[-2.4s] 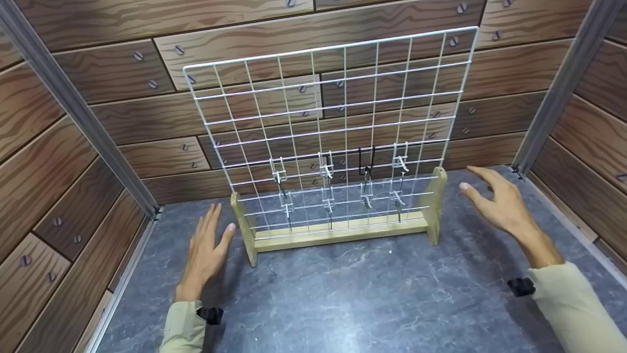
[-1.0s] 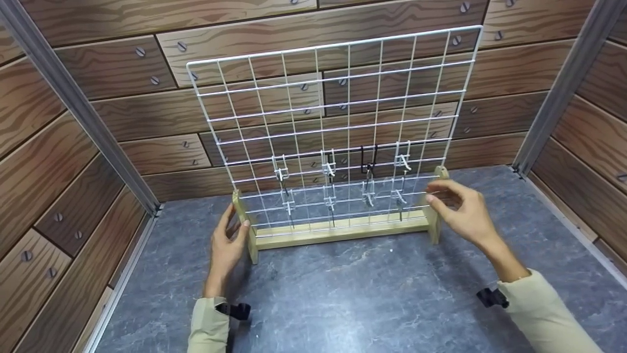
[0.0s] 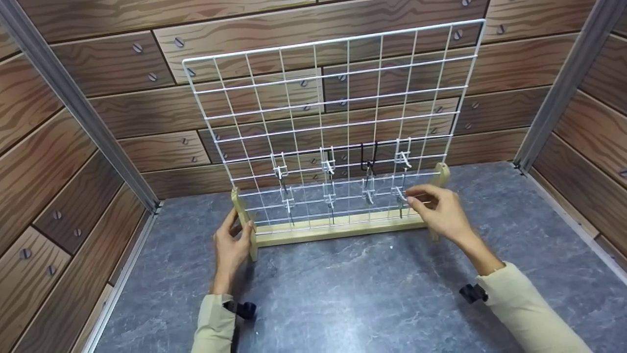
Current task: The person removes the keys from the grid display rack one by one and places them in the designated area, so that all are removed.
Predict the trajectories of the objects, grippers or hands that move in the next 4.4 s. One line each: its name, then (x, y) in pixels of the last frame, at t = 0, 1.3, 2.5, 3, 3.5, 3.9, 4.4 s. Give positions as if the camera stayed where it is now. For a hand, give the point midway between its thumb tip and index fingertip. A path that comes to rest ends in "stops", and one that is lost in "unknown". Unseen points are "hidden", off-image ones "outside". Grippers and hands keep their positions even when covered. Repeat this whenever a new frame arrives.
small silver key: (401, 209) (403, 208) (408, 211) (401, 215) (383, 219) (366, 226) (349, 233)
right hand: (413, 200) (412, 201) (417, 206) (412, 208) (394, 213) (376, 218) (360, 225)

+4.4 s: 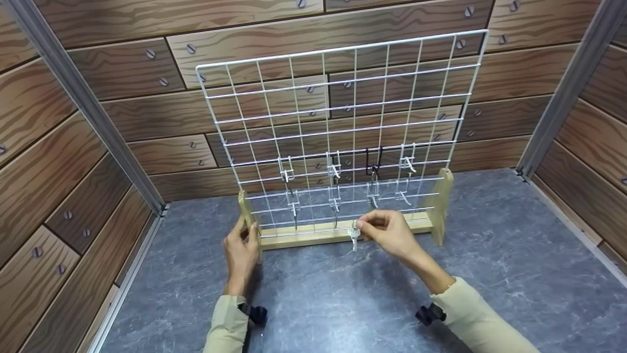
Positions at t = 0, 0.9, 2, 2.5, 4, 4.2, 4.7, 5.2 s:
small silver key: (354, 236) (336, 248) (323, 268) (322, 271) (320, 279) stops
right hand: (365, 229) (347, 240) (333, 258) (334, 264) (333, 269) (333, 270) (334, 266) (339, 255)

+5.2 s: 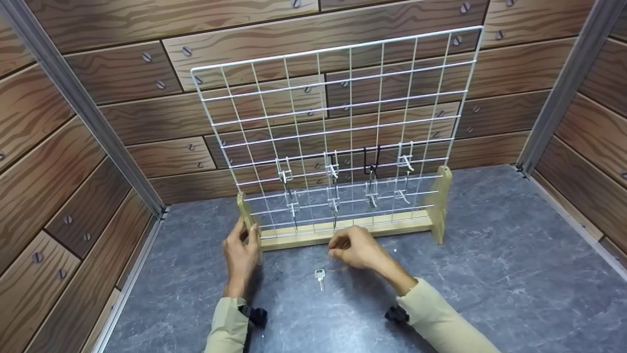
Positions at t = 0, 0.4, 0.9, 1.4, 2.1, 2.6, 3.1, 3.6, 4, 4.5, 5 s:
right hand: (339, 254) (350, 242) (368, 227) (381, 218) (385, 203) stops

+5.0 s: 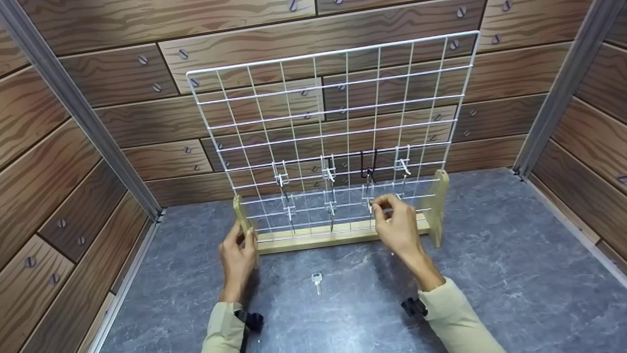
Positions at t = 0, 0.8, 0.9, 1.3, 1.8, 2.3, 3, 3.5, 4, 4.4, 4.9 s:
silver square-headed key: (371, 215) (369, 219) (369, 219) (365, 225) (355, 231) (349, 237) (341, 247) (331, 261) (328, 268) (328, 272) (329, 276)
right hand: (380, 210) (382, 215) (382, 215) (379, 219) (370, 225) (364, 231) (353, 241) (343, 253) (340, 260) (340, 265) (341, 269)

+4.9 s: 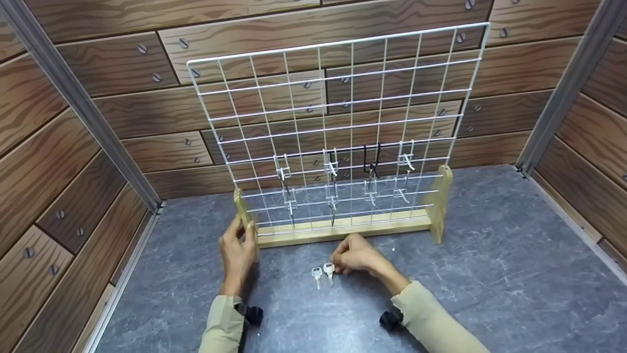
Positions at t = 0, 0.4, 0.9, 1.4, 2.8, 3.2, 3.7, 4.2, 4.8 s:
right hand: (341, 264) (341, 267) (341, 266) (339, 267) (342, 249) (343, 239) (345, 226) (347, 215) (344, 211)

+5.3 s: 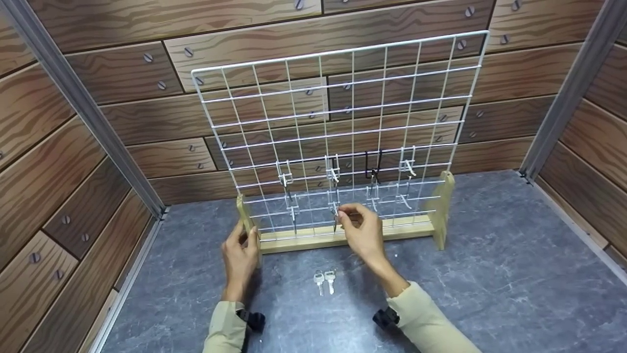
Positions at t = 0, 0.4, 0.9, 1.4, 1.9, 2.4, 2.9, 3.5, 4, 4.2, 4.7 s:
silver round-headed key: (336, 222) (335, 221) (337, 222) (339, 223) (338, 223) (338, 225) (335, 228) (337, 233) (340, 244) (340, 250) (340, 260)
right hand: (348, 216) (347, 216) (347, 217) (347, 217) (348, 218) (350, 219) (349, 221) (351, 227) (352, 237) (352, 241) (351, 252)

